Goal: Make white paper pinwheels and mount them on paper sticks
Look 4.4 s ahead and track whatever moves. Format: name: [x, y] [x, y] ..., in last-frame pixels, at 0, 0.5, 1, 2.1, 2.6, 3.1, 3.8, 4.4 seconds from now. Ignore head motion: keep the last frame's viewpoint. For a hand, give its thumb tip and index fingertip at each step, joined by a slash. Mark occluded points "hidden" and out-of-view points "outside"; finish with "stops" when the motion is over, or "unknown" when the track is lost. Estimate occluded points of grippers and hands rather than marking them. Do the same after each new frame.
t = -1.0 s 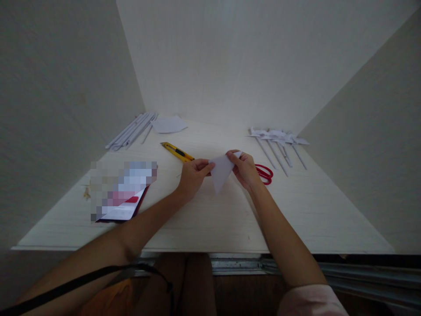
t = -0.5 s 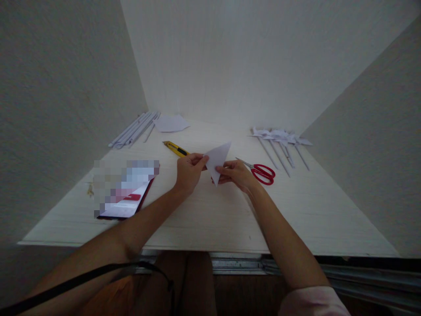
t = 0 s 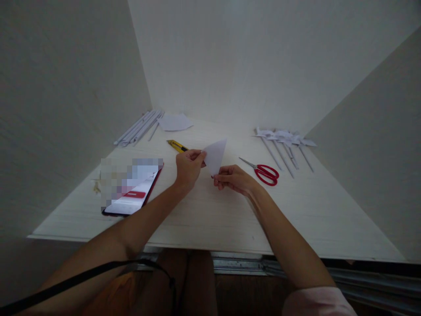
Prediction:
folded white paper triangle: [214, 156] [209, 150] [214, 148] [226, 148] [235, 144] [227, 151] [232, 156] [230, 164]
left hand: [208, 151]/[206, 153] [202, 146]/[201, 148] [206, 147]/[203, 149] [229, 169]/[225, 175] [227, 165]/[229, 170] [232, 170]/[227, 180] [207, 168]/[215, 155] [223, 165]/[232, 167]
right hand: [214, 178]/[214, 179] [215, 166]/[210, 178] [221, 160]/[216, 168] [224, 160]/[227, 167] [229, 156]/[230, 163] [235, 153]/[238, 159] [249, 146]/[243, 155] [237, 157]/[236, 165]

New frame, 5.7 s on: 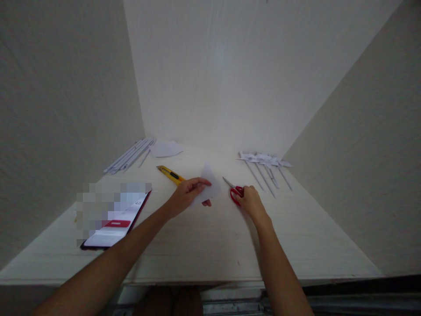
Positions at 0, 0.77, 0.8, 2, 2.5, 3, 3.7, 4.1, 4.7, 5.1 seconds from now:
folded white paper triangle: [209, 188] [201, 226] [200, 226] [191, 222] [205, 226] [205, 225] [213, 216] [204, 177] [200, 168] [201, 167]
red-handled scissors: [235, 191] [240, 193] [240, 193] [240, 193] [240, 193] [240, 193] [237, 189] [231, 183] [229, 187] [228, 199]
left hand: [208, 186]/[210, 186] [202, 233]/[206, 217] [202, 235]/[207, 218] [231, 222]/[217, 202] [213, 249]/[193, 224] [188, 231]/[191, 226] [208, 213]/[208, 211] [203, 172]/[199, 162] [203, 177]/[200, 165] [202, 179]/[205, 163]
right hand: [237, 195]/[240, 194] [203, 231]/[197, 213] [203, 232]/[197, 213] [218, 212]/[210, 200] unknown

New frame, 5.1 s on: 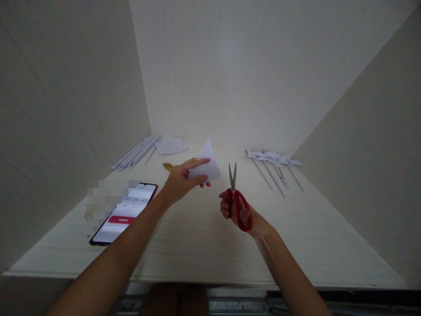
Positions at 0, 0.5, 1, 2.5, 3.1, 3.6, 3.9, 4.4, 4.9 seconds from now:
red-handled scissors: [236, 199] [228, 204] stops
left hand: [209, 178]/[211, 161] [210, 181]/[214, 165] [210, 183]/[215, 167] [210, 184]/[215, 168] [209, 185]/[215, 169] [210, 184]/[215, 169] [209, 185]/[216, 171] [210, 185]/[217, 174] [210, 185]/[217, 174]
right hand: [243, 208]/[222, 198] [237, 205]/[214, 208] [235, 206]/[212, 208] [226, 200]/[216, 213] [224, 202]/[217, 214] stops

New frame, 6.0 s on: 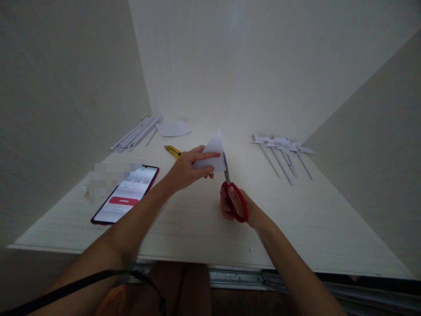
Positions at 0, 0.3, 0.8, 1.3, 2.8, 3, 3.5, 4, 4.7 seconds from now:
folded white paper triangle: [213, 154] [214, 154] [214, 154] [213, 154] [212, 149] [214, 152] [214, 153] [214, 155] [224, 165]
red-handled scissors: [230, 190] [230, 189] [230, 189] [230, 189] [245, 186] [242, 192] [244, 196] [246, 196] [242, 192]
left hand: [216, 169]/[223, 156] [215, 169]/[223, 156] [215, 169]/[223, 156] [215, 169]/[224, 156] [213, 164]/[219, 150] [214, 169]/[222, 151] [214, 168]/[222, 151] [213, 170]/[222, 154] [224, 181]/[234, 165]
right hand: [226, 186]/[224, 201] [226, 186]/[225, 200] [225, 185]/[225, 199] [225, 187]/[225, 199] [238, 196]/[230, 184] [256, 191]/[227, 201] [258, 195]/[233, 207] [258, 194]/[237, 207] [250, 185]/[228, 198]

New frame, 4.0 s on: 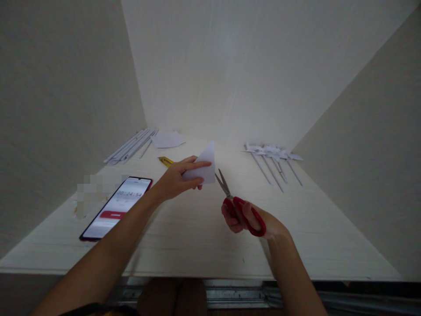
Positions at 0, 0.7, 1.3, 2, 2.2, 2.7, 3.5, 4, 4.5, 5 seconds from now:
folded white paper triangle: [205, 166] [214, 175] [216, 178] [217, 178] [216, 178] [216, 178] [216, 178] [216, 178] [215, 178] [211, 183]
left hand: [204, 180]/[212, 165] [214, 190]/[223, 174] [216, 192]/[224, 176] [216, 192]/[223, 175] [216, 192]/[224, 175] [216, 192]/[223, 175] [216, 192]/[222, 176] [216, 192]/[222, 175] [216, 192]/[221, 174] [211, 176]/[221, 170]
right hand: [245, 202]/[227, 216] [238, 194]/[219, 207] [238, 191]/[218, 205] [234, 191]/[218, 205] [232, 192]/[221, 207] [230, 191]/[221, 207] [227, 191]/[222, 207] [226, 192]/[221, 209] [224, 193]/[218, 208] [224, 196]/[223, 212]

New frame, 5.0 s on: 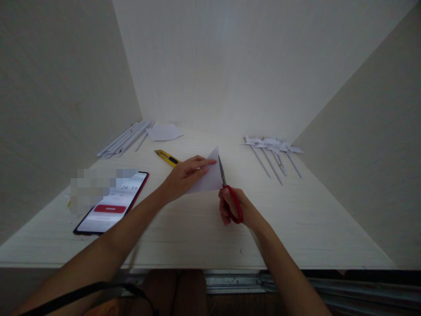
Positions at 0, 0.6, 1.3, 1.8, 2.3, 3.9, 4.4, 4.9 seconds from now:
folded white paper triangle: [209, 176] [207, 180] [199, 168] [201, 170] [203, 175] [200, 181] [211, 192] [214, 196]
red-handled scissors: [228, 191] [226, 198] [238, 182] [234, 198] hidden [232, 203] [232, 199] [232, 200]
left hand: [209, 169]/[219, 162] [208, 171]/[214, 162] [199, 160]/[203, 151] [201, 163]/[207, 155] [203, 167]/[209, 157] [202, 172]/[209, 164] [213, 181]/[221, 175] [217, 185]/[224, 178]
right hand: [222, 188]/[222, 204] [229, 207]/[223, 210] [226, 182]/[229, 184] [237, 202]/[220, 203] unknown

